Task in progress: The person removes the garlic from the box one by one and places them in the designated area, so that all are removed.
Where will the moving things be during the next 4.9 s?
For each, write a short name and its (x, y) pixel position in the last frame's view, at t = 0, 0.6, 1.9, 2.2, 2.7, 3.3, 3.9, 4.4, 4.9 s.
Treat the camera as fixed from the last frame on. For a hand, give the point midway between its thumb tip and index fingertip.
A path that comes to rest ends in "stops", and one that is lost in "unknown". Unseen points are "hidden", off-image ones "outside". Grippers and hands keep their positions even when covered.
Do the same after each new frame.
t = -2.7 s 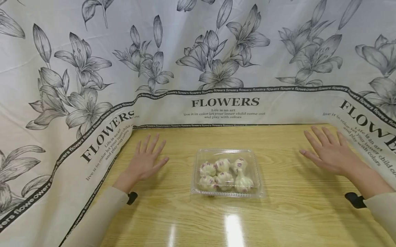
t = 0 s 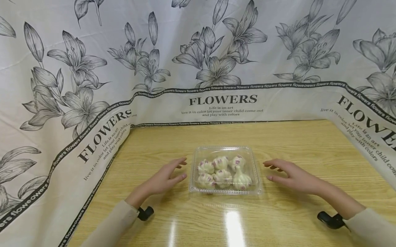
left hand: (193, 166) (196, 176) (197, 181) (197, 181) (196, 181) (196, 186) (199, 190) (200, 194) (199, 195)
right hand: (271, 169) (265, 182) (266, 192) stops

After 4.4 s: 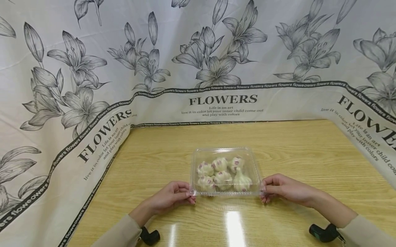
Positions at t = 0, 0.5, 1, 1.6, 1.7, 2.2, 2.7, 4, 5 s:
white garlic bulb with purple marks: (242, 182) (242, 182) (242, 182) (242, 182) (242, 182) (242, 182) (240, 183) (241, 174) (248, 163)
left hand: (200, 194) (199, 195) (199, 193) (197, 174) (197, 170) (199, 162) stops
right hand: (267, 192) (266, 192) (267, 191) (262, 174) (261, 172) (252, 177) (244, 182) (246, 176) (251, 162)

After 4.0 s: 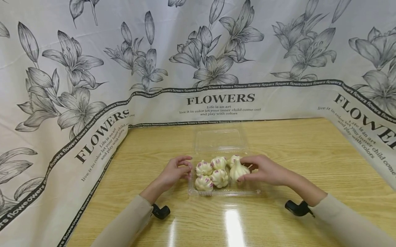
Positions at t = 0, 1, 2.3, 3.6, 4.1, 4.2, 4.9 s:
white garlic bulb with purple marks: (239, 173) (246, 162) (260, 150) (265, 145) (264, 143) stops
right hand: (244, 175) (249, 161) (267, 146) (270, 140) (270, 136) stops

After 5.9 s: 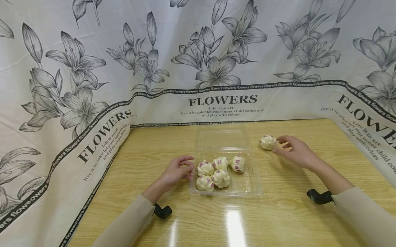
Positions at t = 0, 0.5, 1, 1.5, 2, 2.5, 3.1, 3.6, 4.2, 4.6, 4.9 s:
white garlic bulb with purple marks: (238, 163) (238, 163) (238, 163) (238, 163) (236, 170) (236, 170) (237, 168) (244, 161) (261, 156) (274, 150) (282, 144)
right hand: (279, 143) (269, 154) (256, 160) (247, 162) (241, 168) (241, 169) (244, 167) (251, 161) (267, 156) (280, 151) (287, 143)

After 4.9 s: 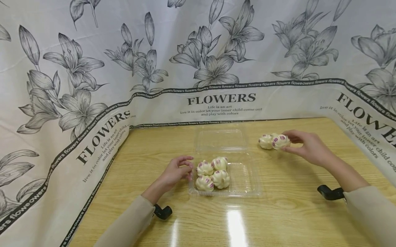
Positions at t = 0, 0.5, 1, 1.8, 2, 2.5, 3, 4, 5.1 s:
right hand: (286, 141) (290, 137) (292, 136) (291, 134) (291, 133) (292, 134) (296, 135) (273, 144) (240, 171)

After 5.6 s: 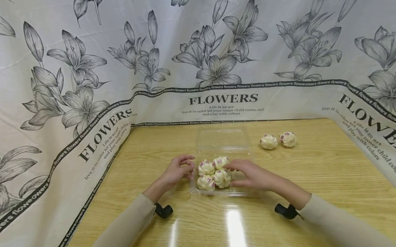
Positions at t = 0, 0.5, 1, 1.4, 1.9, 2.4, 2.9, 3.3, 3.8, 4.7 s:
white garlic bulb with purple marks: (222, 178) (223, 180) (223, 181) (227, 177) (239, 168) (251, 163) (264, 158) (278, 155) (296, 152) (311, 140)
right hand: (232, 175) (228, 178) (229, 179) (233, 175) (245, 167) (258, 162) (271, 158) (283, 154) (302, 151) (315, 137)

